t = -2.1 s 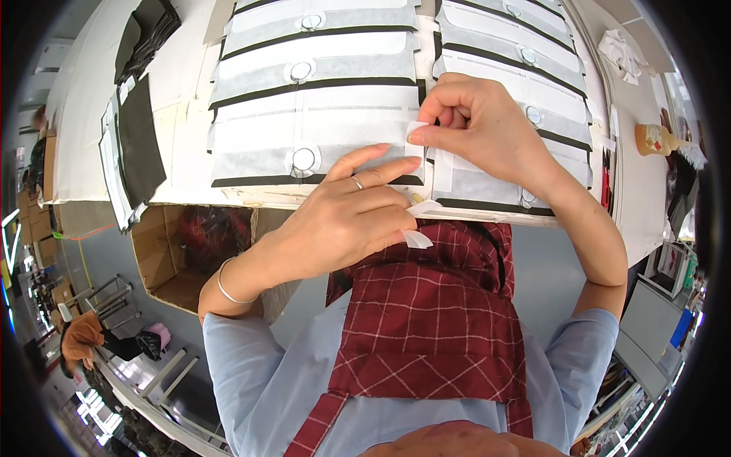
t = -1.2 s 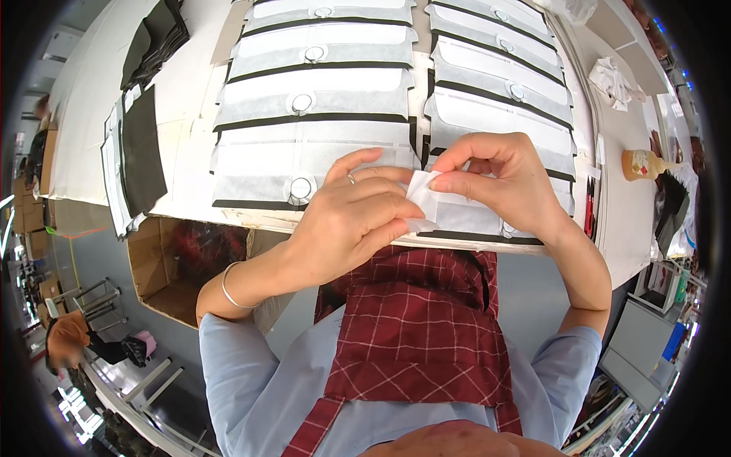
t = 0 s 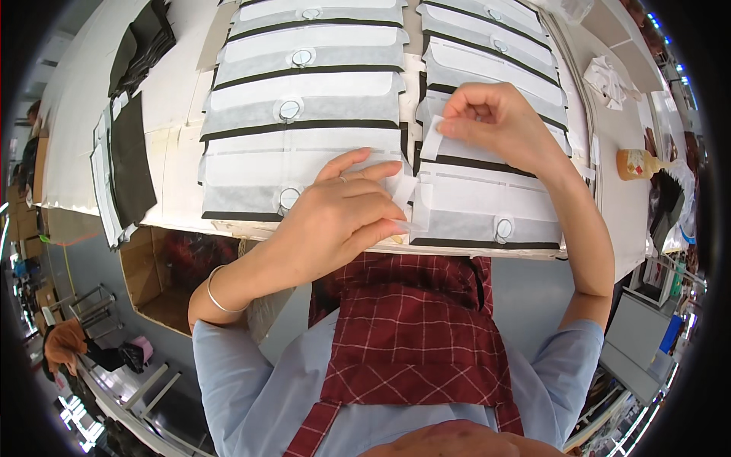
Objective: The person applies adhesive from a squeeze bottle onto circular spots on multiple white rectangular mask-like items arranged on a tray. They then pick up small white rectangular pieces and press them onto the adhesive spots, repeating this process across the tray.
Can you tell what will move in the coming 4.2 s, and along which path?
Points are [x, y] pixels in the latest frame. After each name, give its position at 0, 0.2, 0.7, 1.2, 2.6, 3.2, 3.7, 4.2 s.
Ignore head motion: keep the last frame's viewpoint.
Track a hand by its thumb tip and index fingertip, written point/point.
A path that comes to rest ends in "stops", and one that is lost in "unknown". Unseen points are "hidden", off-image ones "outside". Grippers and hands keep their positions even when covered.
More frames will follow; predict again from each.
bunch of small white strips: [402, 200] [400, 200] [414, 209] [428, 219] hidden [402, 108] [399, 79] hidden
small white strip: hidden hidden hidden hidden [394, 111] [385, 122] [376, 135] [376, 135]
left hand: [388, 230]/[394, 223] [388, 232]/[392, 226] [422, 237]/[407, 227] [427, 233]/[412, 226] [379, 174]/[364, 166] [411, 125]/[398, 139] [381, 82]/[387, 84] [387, 130]/[397, 131]
right hand: [439, 127]/[449, 131] [436, 118]/[447, 120] [435, 117]/[446, 124] [441, 127]/[438, 120] [397, 91]/[405, 85] [417, 108]/[424, 113] [428, 78]/[441, 83] [429, 85]/[440, 83]

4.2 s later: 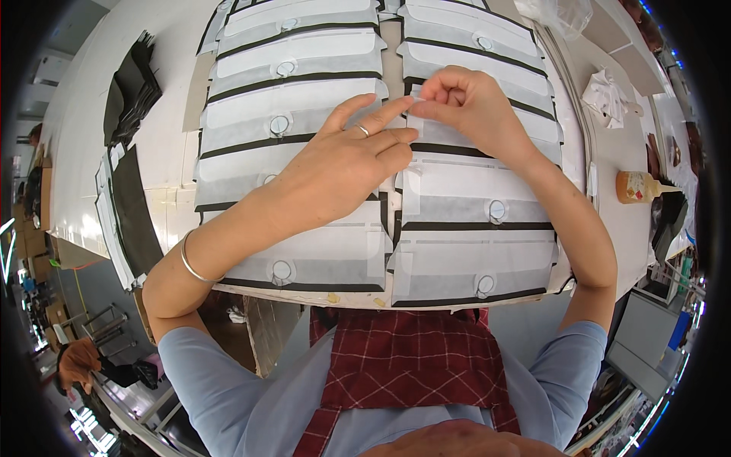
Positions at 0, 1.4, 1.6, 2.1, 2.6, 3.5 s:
bunch of small white strips: hidden hidden hidden hidden [365, 117] [345, 111]
small white strip: [416, 118] [412, 127] [411, 128] hidden hidden [410, 141]
left hand: [376, 162]/[386, 163] [353, 127]/[360, 126] [355, 143]/[362, 143] [371, 143]/[371, 137] [369, 128]/[356, 147] [356, 118]/[350, 134]
right hand: [416, 111]/[428, 105] [447, 125]/[411, 107] [450, 125]/[415, 108] [447, 127]/[421, 110] [424, 116]/[423, 114] [462, 143]/[461, 114]

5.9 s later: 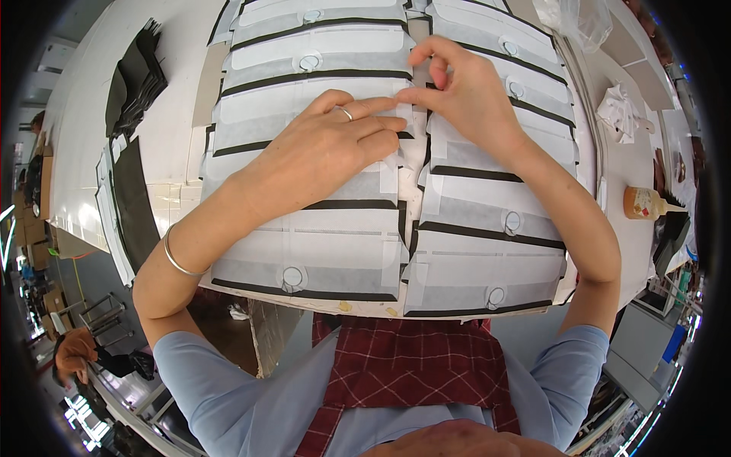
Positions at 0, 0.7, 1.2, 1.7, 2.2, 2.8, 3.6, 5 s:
bunch of small white strips: [389, 129] [391, 94] [395, 67] [420, 111] [422, 87] [366, 34] [384, 99] [403, 50]
left hand: [366, 151]/[376, 148] [395, 106]/[373, 117] [384, 78]/[379, 73] [389, 98]/[422, 96] [408, 80]/[411, 79] [367, 39]/[363, 56] [357, 86]/[382, 85] [419, 58]/[418, 74]
right hand: [405, 93]/[419, 80] [423, 85]/[416, 80] [442, 55]/[458, 60] [428, 58]/[441, 56] [463, 60]/[443, 57] [408, 47]/[419, 54] [423, 32]/[424, 23] [422, 39]/[416, 37]

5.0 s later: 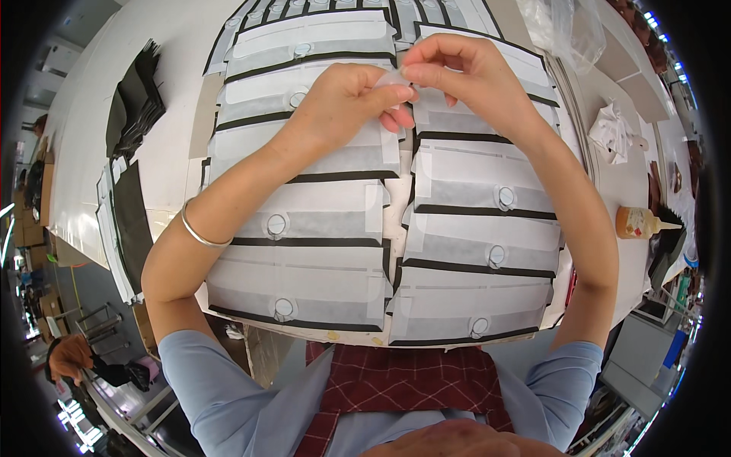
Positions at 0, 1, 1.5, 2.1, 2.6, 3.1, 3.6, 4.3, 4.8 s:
bunch of small white strips: [394, 83] [416, 97] [416, 93] hidden hidden hidden hidden hidden hidden
small white strip: hidden hidden hidden [381, 18] [387, 40] [387, 34] hidden hidden hidden
left hand: [409, 92]/[408, 105] [391, 87]/[409, 86] [394, 82]/[406, 84] [388, 24]/[395, 42] [347, 28]/[345, 17] [377, 75]/[380, 38] [401, 82]/[392, 42] [410, 49]/[388, 21] [412, 128]/[422, 73]
right hand: [412, 73]/[407, 69] [421, 45]/[430, 50] [443, 55]/[430, 49] [386, 16]/[387, 19] [389, 30]/[400, 36] [386, 24]/[396, 28] [398, 21]/[394, 6] [584, 138]/[605, 157] [561, 185]/[566, 170]

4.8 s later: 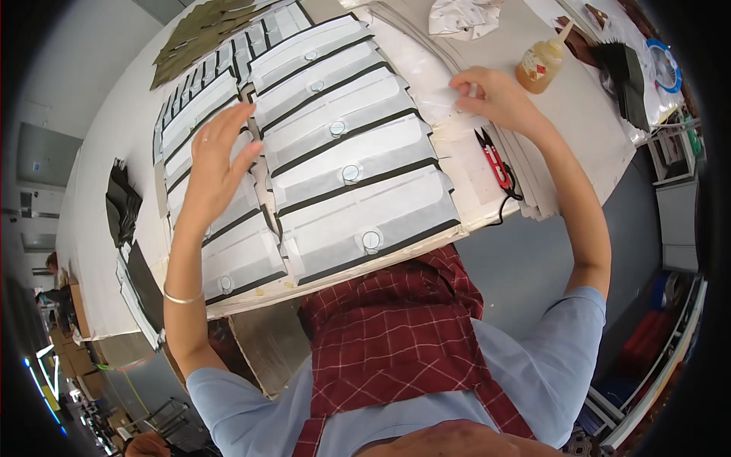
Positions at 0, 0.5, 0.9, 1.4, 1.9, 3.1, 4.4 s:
bunch of small white strips: [445, 105] [434, 112] [423, 87] [241, 193] [180, 273] [264, 312] [225, 305]
left hand: [257, 145]/[248, 109] [294, 210]/[289, 171] [325, 192]/[329, 152] [262, 212]/[264, 211] [193, 274]/[203, 275] [265, 309]/[258, 305] [228, 305]/[220, 302]
right hand: [462, 104]/[459, 89] [437, 110]/[442, 104] [421, 82]/[429, 80] [260, 200]/[257, 186] [193, 253]/[193, 249] [196, 269]/[209, 263] [230, 246]/[211, 251]

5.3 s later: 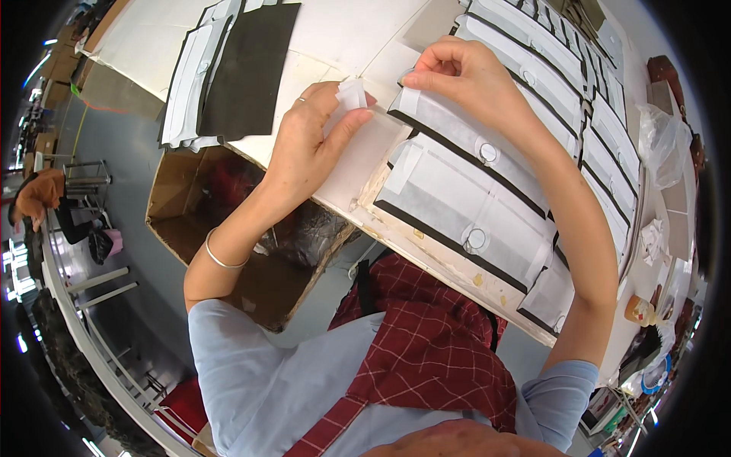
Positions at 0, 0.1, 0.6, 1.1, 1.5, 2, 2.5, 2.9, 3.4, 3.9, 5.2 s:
bunch of small white strips: [353, 95] [357, 96] [393, 137] [362, 74] [372, 64] [404, 70] [395, 62] [424, 112] [429, 67] [409, 34] hidden
small white strip: hidden hidden hidden hidden hidden [427, 68] [441, 71] [444, 75] stops
small white strip: hidden hidden hidden hidden hidden hidden hidden hidden hidden [470, 54] [453, 43]
left hand: [368, 119]/[367, 106] [368, 119]/[373, 101] [363, 132]/[378, 124] [374, 88]/[378, 93] [393, 84]/[391, 89] [427, 100]/[389, 101] [405, 78]/[399, 77] [419, 107]/[428, 101] [434, 95]/[410, 91] [430, 58]/[407, 64] [449, 53]/[447, 41]
right hand: [406, 80]/[427, 87] [406, 79]/[427, 84] [410, 81]/[428, 71] [434, 79]/[427, 70] [448, 89]/[427, 82] [425, 67]/[433, 62] [439, 63]/[451, 70] [446, 66]/[454, 59] [462, 60]/[447, 51] [472, 45]/[477, 50] [480, 34]/[464, 26]

